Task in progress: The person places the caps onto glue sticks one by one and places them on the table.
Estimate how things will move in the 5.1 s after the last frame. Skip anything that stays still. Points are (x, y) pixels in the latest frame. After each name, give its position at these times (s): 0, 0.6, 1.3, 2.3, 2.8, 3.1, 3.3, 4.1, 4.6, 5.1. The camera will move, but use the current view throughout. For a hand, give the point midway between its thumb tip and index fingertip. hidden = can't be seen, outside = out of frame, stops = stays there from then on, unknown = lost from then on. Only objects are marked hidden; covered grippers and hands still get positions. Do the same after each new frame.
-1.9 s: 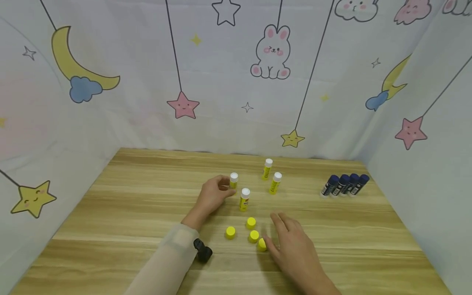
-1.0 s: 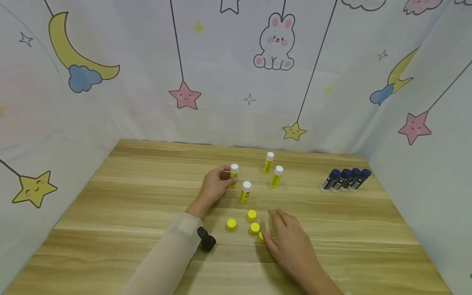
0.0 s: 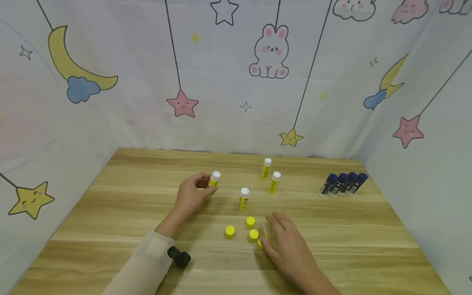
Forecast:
yellow glue stick: (213, 182) (205, 197) (205, 215) (203, 220) (202, 220) (205, 220) (208, 221) (221, 223) (223, 225) (224, 227)
yellow glue stick cap: (260, 243) (260, 243) (263, 242) (266, 232) (263, 226) (261, 225) (258, 226) (246, 227) stops
left hand: (213, 182) (204, 199) (206, 216) (201, 221) (200, 219) (202, 219) (205, 220) (215, 221) (217, 222) (219, 224)
right hand: (259, 226) (257, 228) (252, 241) (260, 230) (259, 227) (257, 225) (254, 225) (242, 227) stops

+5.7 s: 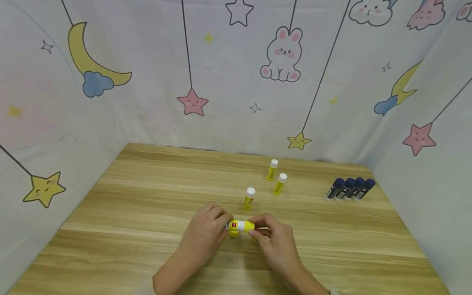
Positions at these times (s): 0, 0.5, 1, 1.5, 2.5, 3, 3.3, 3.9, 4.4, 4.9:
yellow glue stick: (231, 225) (233, 226) (234, 225) (235, 226) (238, 225) (239, 224) (240, 225) (240, 226) (243, 222) (244, 224)
yellow glue stick cap: (249, 226) (250, 227) (250, 227) (249, 227) (250, 225) (250, 225) (250, 225) (250, 226) (254, 222) (260, 221)
left hand: (226, 223) (228, 224) (229, 224) (230, 223) (231, 219) (233, 219) (234, 219) (235, 220) (239, 221) (246, 222)
right hand: (244, 226) (245, 227) (244, 226) (244, 227) (244, 226) (245, 226) (246, 226) (245, 226) (249, 224) (253, 221)

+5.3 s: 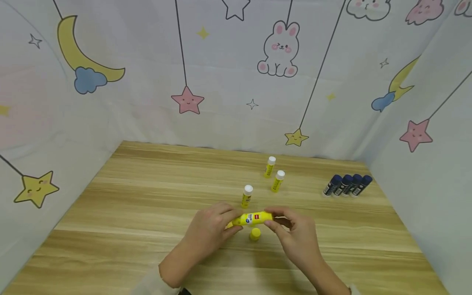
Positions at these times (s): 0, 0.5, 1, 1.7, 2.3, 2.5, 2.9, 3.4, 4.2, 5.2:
yellow glue stick: (250, 218) (273, 213) (304, 206) (317, 195) (321, 189) (321, 189) (320, 190) (321, 189) stops
yellow glue stick cap: (267, 216) (290, 210) (315, 199) (321, 186) (324, 180) (324, 180) (325, 179) stops
left hand: (240, 220) (226, 214) (215, 202) (210, 198) (209, 196) (208, 196) (205, 194) (204, 194) (216, 195) (242, 195)
right hand: (260, 215) (282, 207) (305, 197) (314, 184) (318, 179) (318, 178) (315, 178) (297, 191) (275, 206) (257, 217)

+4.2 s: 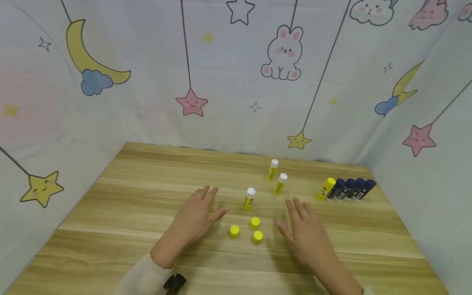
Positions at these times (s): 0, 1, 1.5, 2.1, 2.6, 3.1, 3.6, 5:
yellow glue stick: (250, 199) (250, 199) (249, 198) (248, 198) (246, 198) (235, 199) (219, 206) (215, 214)
yellow glue stick cap: (257, 237) (257, 237) (257, 237) (257, 237) (257, 237) (257, 237) (258, 235) (258, 224)
left hand: (218, 197) (245, 197) (247, 197) (247, 198) (245, 197) (236, 197) (222, 206) (213, 215)
right hand: (277, 209) (260, 220) (256, 223) (255, 226) (256, 229) (255, 229) (252, 232) (253, 223)

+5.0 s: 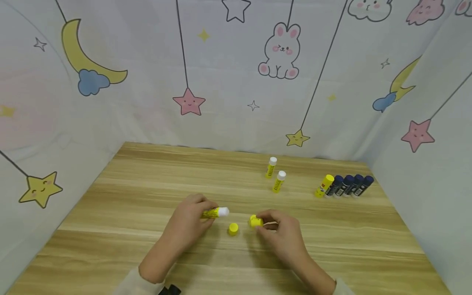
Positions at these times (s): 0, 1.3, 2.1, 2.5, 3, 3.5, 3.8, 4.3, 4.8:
yellow glue stick: (214, 213) (232, 216) (234, 218) (234, 218) (236, 219) (237, 220) stops
left hand: (212, 213) (227, 215) (230, 216) (232, 216) (234, 217) (234, 217) (234, 219) stops

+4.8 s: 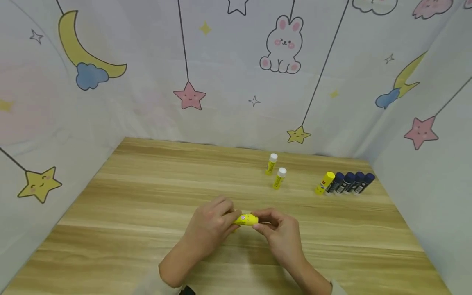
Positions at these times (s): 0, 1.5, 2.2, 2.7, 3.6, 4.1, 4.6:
yellow glue stick: (240, 220) (242, 216) (267, 206) (310, 193) (314, 187) (315, 186) hidden
yellow glue stick cap: (253, 220) (256, 217) (284, 205) (323, 188) hidden hidden (323, 176)
left hand: (236, 218) (239, 219) (230, 208) (215, 194) (214, 188) stops
right hand: (248, 219) (250, 216) (279, 202) (313, 187) (313, 177) (313, 174) (291, 182)

